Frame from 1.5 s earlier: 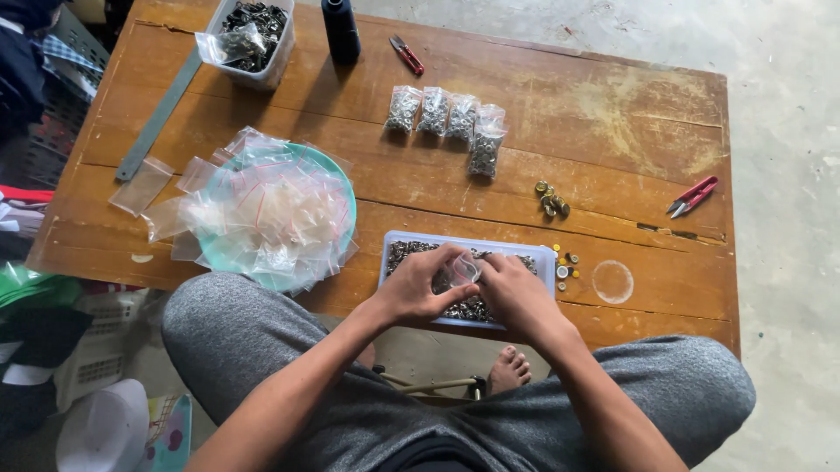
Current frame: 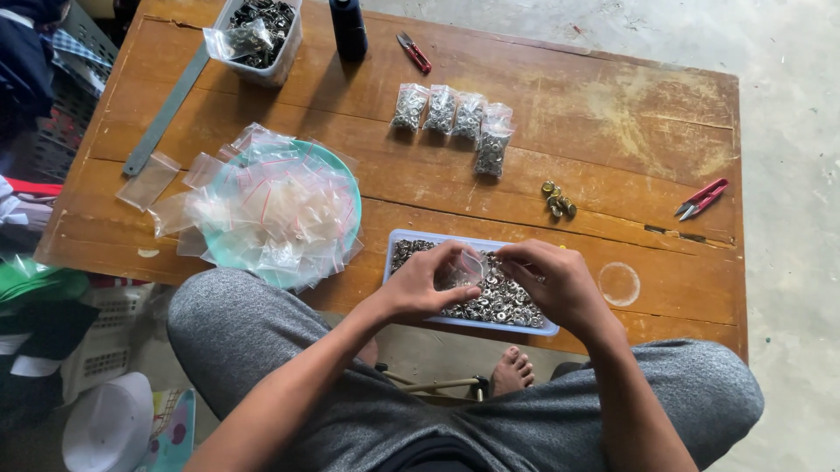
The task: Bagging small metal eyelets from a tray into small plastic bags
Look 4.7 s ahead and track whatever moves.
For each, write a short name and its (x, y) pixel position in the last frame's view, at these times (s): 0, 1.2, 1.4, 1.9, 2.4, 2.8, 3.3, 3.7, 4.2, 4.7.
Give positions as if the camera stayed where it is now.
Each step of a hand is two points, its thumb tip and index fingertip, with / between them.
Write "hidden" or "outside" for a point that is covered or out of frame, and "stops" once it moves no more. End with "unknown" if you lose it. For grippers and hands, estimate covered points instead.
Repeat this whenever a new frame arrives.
left hand: (479, 294)/(479, 255) (472, 275)/(466, 264) (473, 271)/(467, 263) (478, 283)/(469, 264) (468, 286)/(469, 272) (473, 288)/(473, 273) (470, 267)/(471, 248) (476, 280)/(476, 233) (475, 288)/(469, 259) (469, 277)/(468, 254)
right hand: (510, 268)/(497, 256) (495, 282)/(488, 269) (490, 281)/(485, 271) (496, 271)/(489, 264) (489, 276)/(479, 260) (493, 269)/(489, 262) (493, 280)/(485, 270) (488, 306)/(481, 277) (494, 282)/(483, 271) (495, 278)/(482, 266)

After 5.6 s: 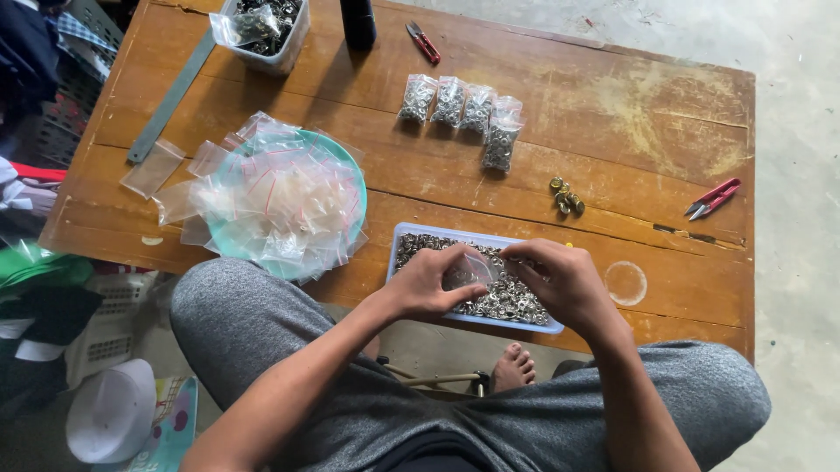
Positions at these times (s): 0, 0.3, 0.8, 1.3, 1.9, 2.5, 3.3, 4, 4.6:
small clear zip bag of metal eyelets: (469, 271) (468, 267) (462, 258) (458, 261) (469, 278) (470, 274) (461, 250) (462, 261) (467, 268)
left hand: (483, 292)/(485, 262) (474, 290)/(479, 256) (477, 281)/(480, 243) (476, 271)/(466, 260) (483, 298)/(476, 280) (484, 295)/(480, 275) (475, 272)/(470, 245) (477, 275)/(468, 259) (481, 284)/(469, 267)
right hand: (512, 268)/(502, 255) (504, 277)/(498, 269) (480, 298)/(484, 285) (502, 264)/(492, 261) (493, 273)/(482, 269) (507, 261)/(498, 254) (481, 300)/(480, 277) (494, 281)/(497, 277) (506, 271)/(493, 262)

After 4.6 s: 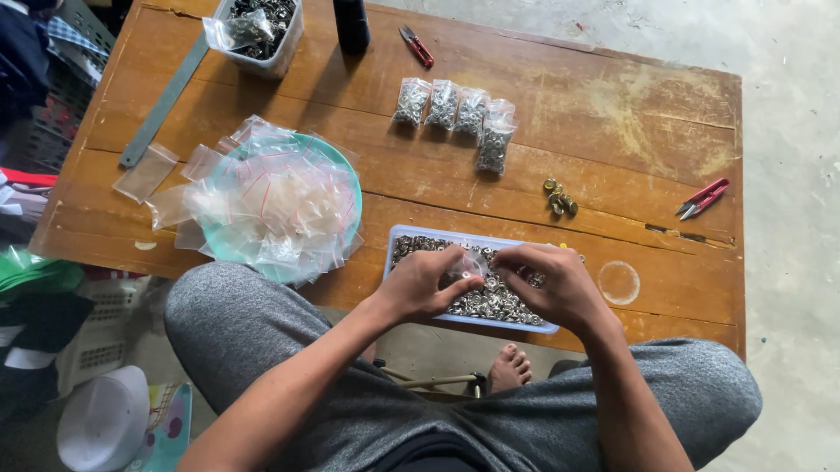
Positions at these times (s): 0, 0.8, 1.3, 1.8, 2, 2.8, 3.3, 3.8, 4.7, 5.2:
left hand: (477, 284)/(465, 268) (481, 292)/(476, 274) (477, 282)/(471, 273) (479, 285)/(474, 277) (475, 274)/(478, 271) (478, 292)/(474, 268) (475, 299)/(472, 269) (475, 303)/(480, 267) (472, 297)/(480, 261) (476, 286)/(477, 270)
right hand: (502, 271)/(489, 263) (501, 271)/(489, 266) (483, 300)/(480, 283) (493, 287)/(492, 284) (493, 284)/(489, 280) (493, 261)/(487, 244) (476, 279)/(471, 262) (485, 280)/(483, 273) (491, 272)/(482, 269) (495, 271)/(487, 267)

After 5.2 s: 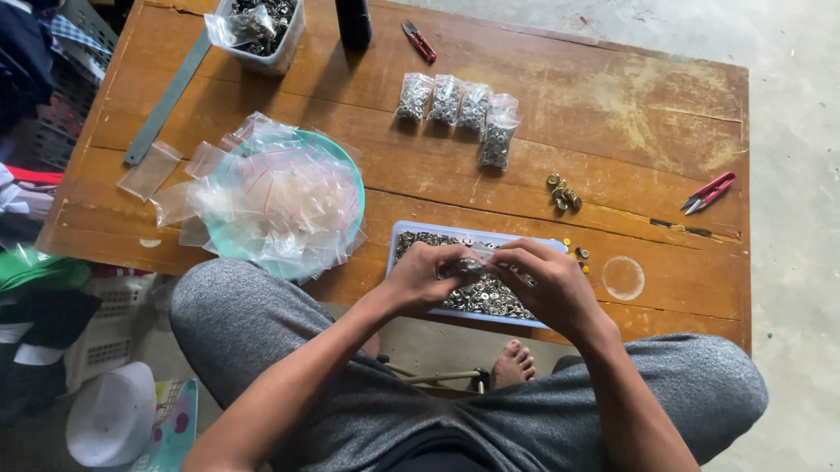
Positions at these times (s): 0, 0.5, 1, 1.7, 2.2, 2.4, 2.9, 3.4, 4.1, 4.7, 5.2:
small clear zip bag of metal eyelets: (470, 262) (471, 261) (470, 263) (466, 263) (454, 250) (452, 253) (472, 270) (475, 269) (458, 235) (447, 243) (465, 268)
left hand: (479, 280)/(480, 265) (479, 277)/(481, 273) (479, 276)/(479, 271) (482, 297)/(483, 258) (471, 269)/(465, 247) (474, 275)/(465, 239) (483, 285)/(477, 265) (488, 292)/(485, 263) (482, 260)/(472, 218) (467, 254)/(459, 239) (481, 289)/(475, 256)
right hand: (498, 266)/(490, 261) (492, 264)/(479, 257) (489, 267)/(481, 259) (513, 239)/(502, 227) (469, 284)/(470, 267) (482, 280)/(478, 273) (498, 268)/(483, 255) (512, 260)/(500, 252) (493, 262)/(478, 253) (494, 267)/(484, 262) (493, 271)/(478, 258)

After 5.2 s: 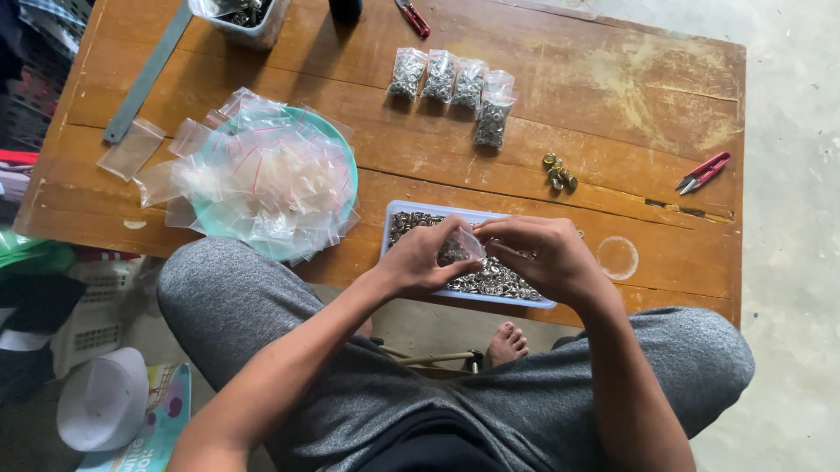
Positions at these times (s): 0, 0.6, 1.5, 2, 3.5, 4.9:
small clear zip bag of metal eyelets: (461, 246) (465, 248) (453, 208) (444, 221) (462, 252) (456, 257)
left hand: (477, 268)/(471, 235) (471, 269)/(475, 237) (463, 224)/(466, 198) (465, 234)/(461, 214) (472, 276)/(472, 248) (465, 269)/(465, 261)
right hand: (489, 249)/(475, 236) (495, 238)/(483, 229) (470, 275)/(466, 246) (490, 254)/(479, 244) (507, 254)/(501, 240) (478, 265)/(465, 252)

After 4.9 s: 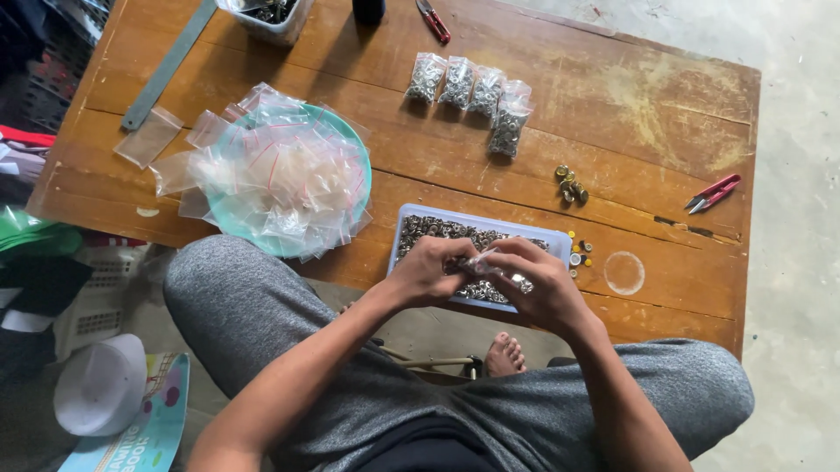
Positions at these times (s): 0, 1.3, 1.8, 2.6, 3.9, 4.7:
small clear zip bag of metal eyelets: (469, 265) (480, 260) (480, 258) (450, 227) (474, 263) (473, 252)
left hand: (475, 277)/(476, 269) (486, 278)/(489, 261) (483, 277)/(483, 264) (475, 253)/(465, 220) (492, 282)/(489, 254) (490, 275)/(493, 253)
right hand: (490, 274)/(479, 261) (494, 273)/(489, 259) (492, 272)/(483, 251) (468, 269)/(459, 261) (520, 255)/(513, 240) (499, 257)/(495, 252)

